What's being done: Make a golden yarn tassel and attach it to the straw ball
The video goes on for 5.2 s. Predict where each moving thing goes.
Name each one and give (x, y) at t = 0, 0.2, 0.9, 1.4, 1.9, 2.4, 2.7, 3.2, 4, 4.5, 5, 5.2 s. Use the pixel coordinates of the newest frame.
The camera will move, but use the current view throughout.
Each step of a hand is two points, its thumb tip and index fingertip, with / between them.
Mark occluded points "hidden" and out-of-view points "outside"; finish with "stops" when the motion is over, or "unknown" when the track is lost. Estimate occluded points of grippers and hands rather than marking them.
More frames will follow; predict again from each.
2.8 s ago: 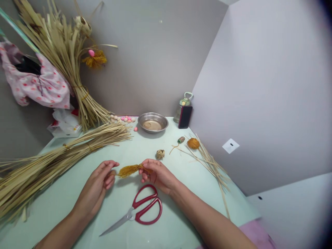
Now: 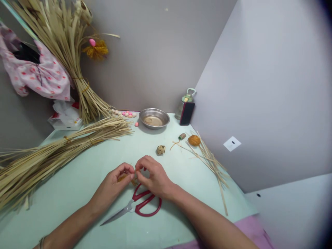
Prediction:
golden yarn tassel: (123, 177) (125, 178) (126, 183) (126, 184) (126, 186) (125, 188) (125, 183) (125, 182) (124, 183) (124, 183) (124, 185) (128, 188)
left hand: (135, 173)/(134, 175) (137, 174)/(136, 178) (135, 171)/(135, 177) (134, 168)/(134, 171) (134, 170)/(133, 175) (135, 173)/(132, 178) (134, 167)/(131, 174) (132, 165)/(129, 171) (132, 166)/(129, 173) (131, 166)/(128, 173) (131, 167)/(129, 175) (136, 171)/(134, 177)
right hand: (138, 172)/(136, 174) (136, 170)/(134, 174) (133, 170)/(137, 183) (136, 166)/(137, 173) (135, 173)/(136, 173) (136, 181)/(136, 178) (137, 179)/(135, 175) (132, 174)/(135, 173) (139, 166)/(140, 167) (142, 160)/(142, 163) (149, 151)/(146, 154) (137, 165)/(134, 174)

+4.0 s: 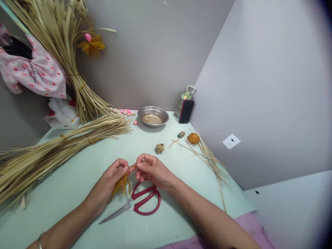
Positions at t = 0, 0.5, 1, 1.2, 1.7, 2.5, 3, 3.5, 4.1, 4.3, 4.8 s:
right hand: (137, 164)/(138, 165) (140, 159)/(141, 161) (147, 149)/(144, 152) (135, 163)/(132, 172) (133, 165)/(136, 171) (131, 173)/(133, 174) (131, 173)/(133, 174) (128, 176)/(132, 177) (128, 176)/(131, 177) (129, 176)/(131, 177) (127, 180)/(130, 180)

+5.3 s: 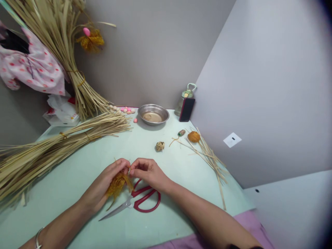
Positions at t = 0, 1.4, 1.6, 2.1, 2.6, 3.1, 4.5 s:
left hand: (127, 159)/(128, 169) (134, 167)/(131, 170) (133, 167)/(131, 171) (132, 165)/(129, 170) (131, 163)/(129, 169) (135, 168)/(134, 171) (129, 163)/(125, 164)
right hand: (129, 173)/(132, 174) (132, 167)/(135, 169) (132, 168)/(133, 169) (134, 172)/(135, 171) (134, 170)/(135, 170) (140, 155)/(140, 158) (134, 175)/(131, 172)

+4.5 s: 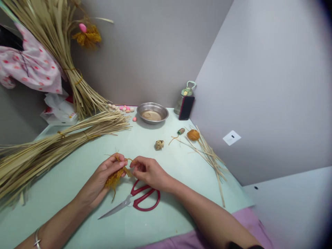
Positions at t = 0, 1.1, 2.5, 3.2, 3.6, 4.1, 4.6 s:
golden yarn tassel: (116, 177) (123, 180) (125, 181) (120, 179) (122, 176) (122, 178) (124, 183)
left hand: (128, 161)/(124, 162) (131, 162)/(129, 169) (133, 165)/(132, 167) (128, 162)/(128, 168) (127, 160)/(127, 166) (131, 164)/(126, 169) (134, 168)/(130, 170)
right hand: (133, 173)/(130, 171) (132, 165)/(134, 168) (133, 171)/(134, 170) (133, 172)/(133, 170) (132, 170)/(133, 168) (133, 163)/(134, 164) (133, 162)/(135, 175)

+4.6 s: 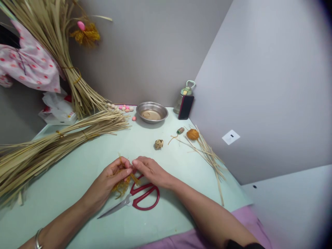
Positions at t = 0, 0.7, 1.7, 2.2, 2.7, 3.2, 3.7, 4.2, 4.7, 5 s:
golden yarn tassel: (123, 183) (122, 179) (119, 181) (120, 176) (120, 182) (118, 178) (120, 182) stops
left hand: (133, 167)/(129, 170) (131, 164)/(129, 167) (130, 162)/(127, 168) (127, 159)/(126, 165) (133, 165)/(131, 167) (123, 157)/(124, 164) (132, 165)/(128, 166) (132, 164)/(129, 167) (132, 163)/(129, 168) (133, 167)/(130, 171)
right hand: (132, 161)/(134, 175) (132, 163)/(135, 165) (132, 170)/(134, 169) (133, 167)/(136, 165) (131, 167)/(134, 165) (131, 167)/(134, 166) (140, 150)/(138, 154) (131, 162)/(135, 171) (131, 165)/(133, 167) (132, 167)/(132, 168)

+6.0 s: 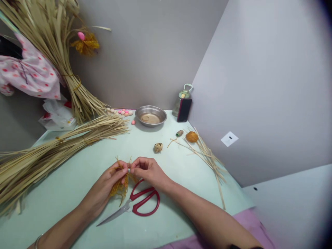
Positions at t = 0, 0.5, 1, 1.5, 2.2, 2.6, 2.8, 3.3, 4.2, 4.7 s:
left hand: (128, 167)/(127, 173) (131, 169)/(132, 174) (127, 165)/(128, 168) (130, 168)/(128, 174) (131, 169)/(130, 176) (129, 167)/(129, 172) (130, 167)/(129, 172) (132, 172)/(130, 176) (130, 169)/(129, 175) (128, 165)/(126, 171)
right hand: (131, 172)/(132, 172) (132, 163)/(134, 169) (129, 174)/(130, 175) (132, 172)/(133, 172) (131, 166)/(135, 173) (131, 167)/(135, 175) (131, 169)/(133, 173) (131, 174)/(132, 173) stops

